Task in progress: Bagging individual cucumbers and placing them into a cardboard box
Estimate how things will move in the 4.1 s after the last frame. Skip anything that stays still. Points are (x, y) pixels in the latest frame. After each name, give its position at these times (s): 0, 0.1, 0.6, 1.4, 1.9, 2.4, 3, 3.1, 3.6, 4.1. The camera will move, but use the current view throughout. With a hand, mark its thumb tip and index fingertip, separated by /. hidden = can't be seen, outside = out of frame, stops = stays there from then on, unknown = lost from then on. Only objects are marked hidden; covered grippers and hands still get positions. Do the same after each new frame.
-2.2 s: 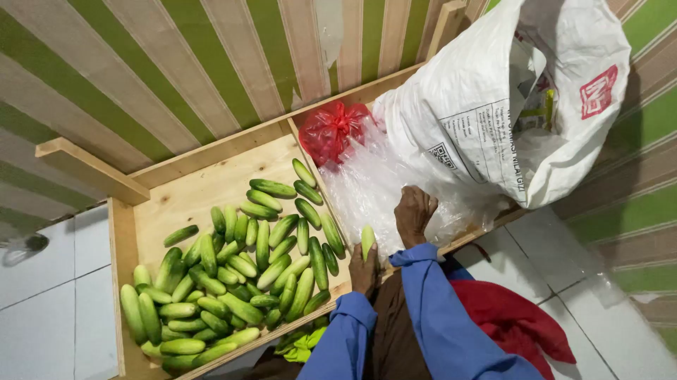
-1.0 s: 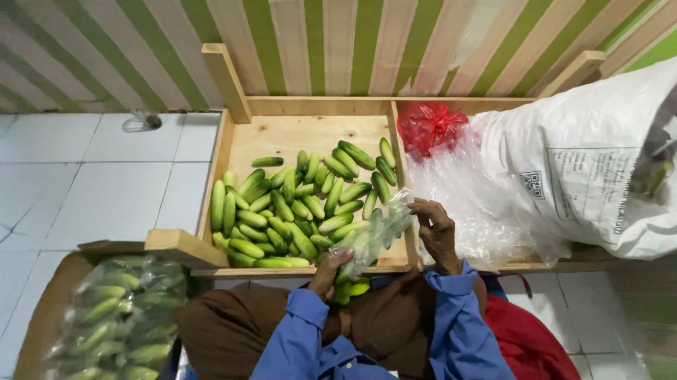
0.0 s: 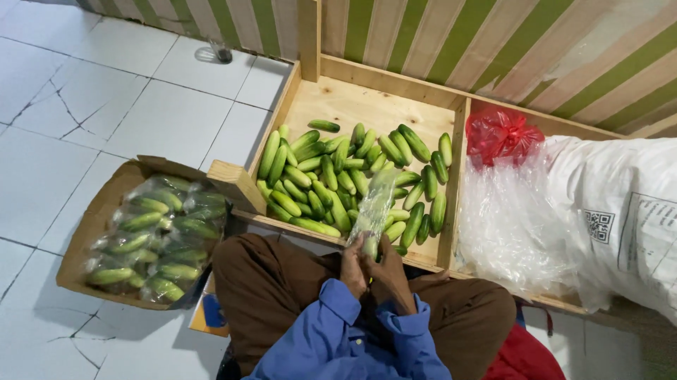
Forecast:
pale green cucumber: (369, 247) (373, 245) (382, 242) (397, 240) (396, 242) (403, 246) (385, 258) (387, 263) (371, 257) (368, 264)
small clear plastic bag: (373, 209) (377, 209) (352, 207) (364, 221) (360, 222) (349, 221) (367, 222) (369, 226) (371, 228) (373, 233)
left hand: (362, 226)/(372, 231) (361, 226)/(369, 225) (353, 217)/(348, 226) (374, 249)/(342, 223) (370, 249)/(366, 233) (358, 239)/(357, 232) (371, 249)/(377, 242) (367, 253)/(378, 244) (367, 254)/(357, 255) (374, 250)/(363, 256)
right hand: (360, 254)/(371, 234) (371, 251)/(378, 233) (383, 255)/(387, 240) (383, 246)/(391, 249) (371, 248)/(390, 246) (387, 249)/(407, 245) (383, 267)/(393, 239) (383, 268)/(394, 241) (370, 267)/(376, 264) (383, 267)/(380, 266)

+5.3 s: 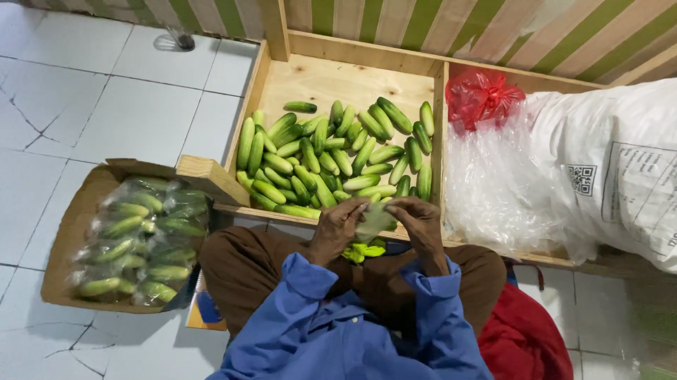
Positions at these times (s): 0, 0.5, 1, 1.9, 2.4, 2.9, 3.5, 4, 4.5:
pale green cucumber: (372, 225) (372, 230) (370, 229) (366, 240) (371, 249) (378, 242) (366, 235) (362, 243) (357, 248)
small clear plastic bag: (373, 220) (374, 225) (372, 225) (367, 235) (372, 246) (379, 239) (367, 233) (363, 240) (358, 247)
left hand: (364, 206)/(371, 204) (360, 209)/(361, 209) (363, 205)/(361, 206) (359, 214)/(356, 199) (354, 223)/(352, 211) (370, 219)/(370, 211) (364, 217)/(365, 213) (376, 226)/(363, 201) (376, 241)/(362, 182)
right hand: (387, 207)/(388, 200) (391, 208)/(393, 198) (387, 210)/(386, 206) (379, 223)/(388, 198) (383, 238)/(386, 228) (386, 226)/(394, 218) (379, 226)/(385, 217) (375, 235)/(383, 202) (369, 245)/(369, 227)

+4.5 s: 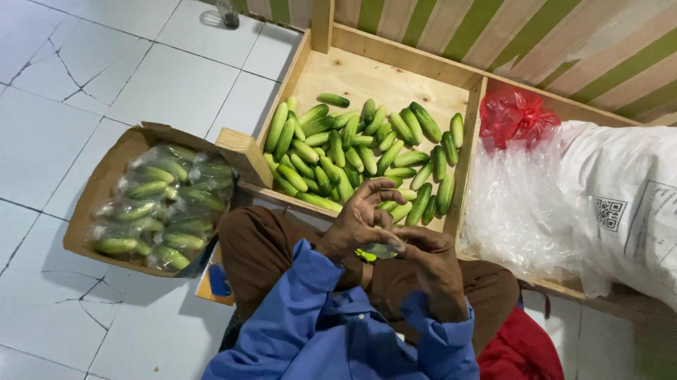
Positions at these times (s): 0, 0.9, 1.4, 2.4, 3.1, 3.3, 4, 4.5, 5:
pale green cucumber: (380, 248) (383, 238) (386, 227) (378, 222) (369, 208) (364, 207) (371, 217) (358, 219) (359, 218)
small clear plastic bag: (381, 247) (377, 254) (380, 256) (377, 226) (370, 215) (365, 213) (371, 217) (359, 214) (360, 213)
left hand: (400, 243)/(394, 184) (392, 225)/(390, 244) (390, 220)/(396, 235) (378, 206)/(384, 201) (373, 221)/(376, 224) (372, 223)/(369, 225) (372, 216)/(373, 211) (359, 207)/(362, 199) (358, 208)/(361, 203)
right hand: (392, 247)/(394, 229) (399, 232)/(404, 222) (404, 227)/(401, 204) (393, 212)/(396, 207) (374, 249)/(378, 239) (372, 243)/(375, 241) (379, 218)/(373, 212) (367, 206)/(366, 203) (365, 207)/(368, 203)

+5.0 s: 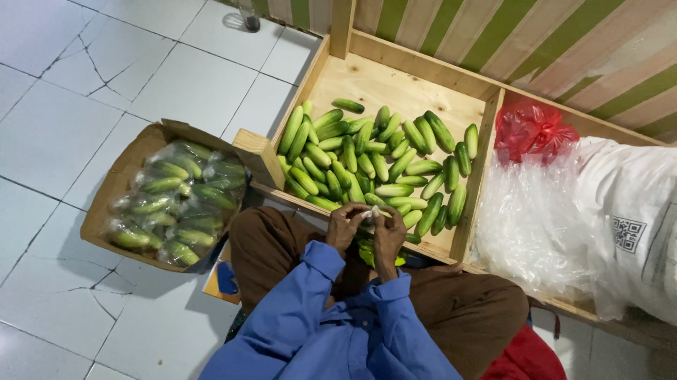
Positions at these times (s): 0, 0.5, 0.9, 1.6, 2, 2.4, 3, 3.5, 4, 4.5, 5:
pale green cucumber: (367, 224) (364, 215) (368, 225) (362, 221) (360, 222) (359, 224) (356, 227) (352, 225) (355, 222) (357, 214) (343, 206)
small clear plastic bag: (369, 218) (367, 212) (368, 220) (361, 218) (360, 216) (358, 220) (356, 224) (352, 221) (355, 219) (357, 213) (343, 205)
left hand: (367, 214)/(370, 209) (368, 205)/(365, 201) (375, 213)/(373, 202) (358, 210)/(357, 208) (358, 210)/(358, 214) (360, 215)/(358, 216) (361, 211)/(358, 204) (355, 211)/(354, 209) (354, 213)/(354, 211) (359, 221)/(358, 202) (346, 208)/(339, 194)
right hand: (374, 212)/(378, 209) (369, 215)/(370, 208) (373, 214)/(372, 212) (365, 213)/(366, 208) (364, 209)/(366, 211) (361, 212)/(365, 216) (363, 221)/(362, 210) (357, 224)/(357, 209) (357, 215)/(361, 212) (360, 207)/(362, 207) (341, 216)/(351, 189)

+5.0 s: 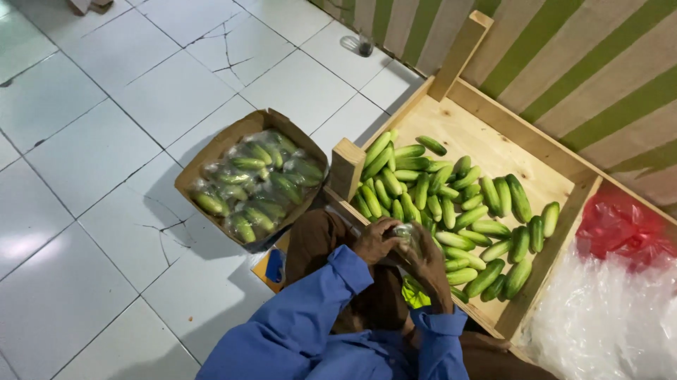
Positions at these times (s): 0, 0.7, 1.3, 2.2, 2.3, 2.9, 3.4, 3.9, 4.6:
pale green cucumber: (403, 235) (345, 210) (294, 190) (285, 135) (284, 136) (274, 131) (281, 135) stops
small clear plastic bag: (403, 234) (345, 210) (294, 189) (286, 134) (285, 136) (275, 131) (282, 134) stops
left hand: (405, 238)/(402, 222) (353, 214)/(342, 199) (279, 170)/(273, 176) (269, 118)/(263, 128) (269, 116)/(265, 126) (280, 140)/(281, 142) (295, 160)/(301, 157) (365, 210)/(371, 205) (438, 254)/(450, 240)
right hand: (401, 244)/(417, 222) (347, 217)/(352, 201) (296, 200)/(321, 180) (294, 212)/(309, 208) (293, 209)/(309, 210) (304, 216)/(313, 205) (304, 216)/(315, 194) (343, 231)/(351, 213) (457, 256)/(474, 244)

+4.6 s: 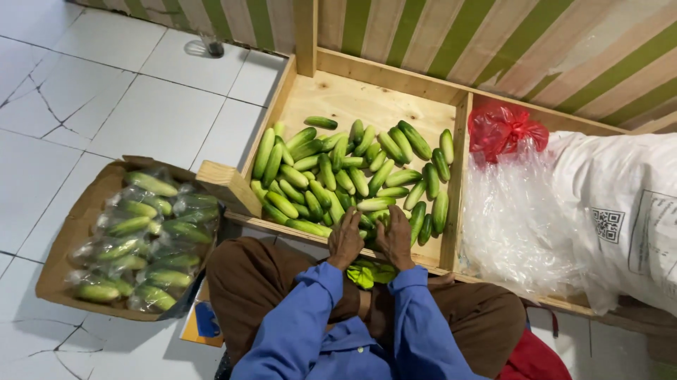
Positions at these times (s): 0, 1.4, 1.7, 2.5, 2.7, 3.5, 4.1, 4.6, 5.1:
darker green cucumber: hidden hidden hidden hidden hidden (357, 217) (357, 217) (341, 217) (333, 244)
left hand: (358, 232)/(363, 214) (357, 237)/(362, 215) (356, 237)/(360, 214) (357, 236)/(357, 216) (358, 230)/(356, 215) (362, 221)/(353, 210) (368, 222)/(358, 214) (351, 213)/(345, 207) (328, 232)/(331, 226)
right hand: (378, 224)/(387, 206) (369, 238)/(370, 216) (369, 238)/(370, 215) (370, 235)/(375, 215) (370, 234)/(375, 214) (375, 228)/(378, 214) (362, 234)/(373, 222) (361, 280)/(365, 271) (383, 270)/(390, 262)

